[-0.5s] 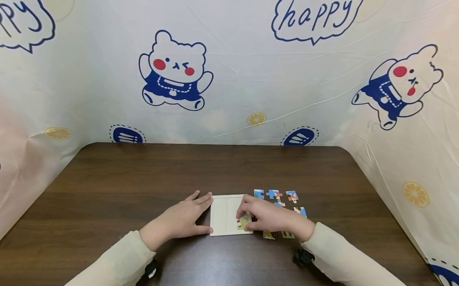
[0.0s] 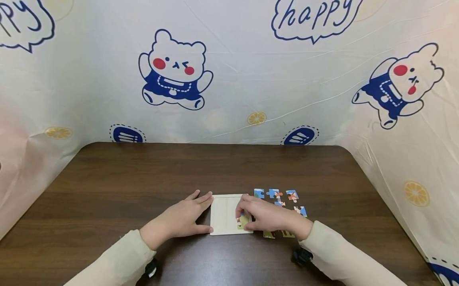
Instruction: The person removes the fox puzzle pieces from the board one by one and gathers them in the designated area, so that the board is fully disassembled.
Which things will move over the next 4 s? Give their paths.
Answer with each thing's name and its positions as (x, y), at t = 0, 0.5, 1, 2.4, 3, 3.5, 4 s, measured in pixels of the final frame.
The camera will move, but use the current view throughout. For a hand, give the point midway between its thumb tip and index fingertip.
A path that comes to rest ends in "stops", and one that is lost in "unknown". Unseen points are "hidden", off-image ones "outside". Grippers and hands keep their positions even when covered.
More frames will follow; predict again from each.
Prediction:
yellow-green corner puzzle piece: (243, 222) (243, 222) (246, 222) (279, 218) (297, 218) (306, 223) (307, 227)
right hand: (234, 225) (233, 222) (236, 222) (271, 218) (289, 217) (296, 221) (296, 226)

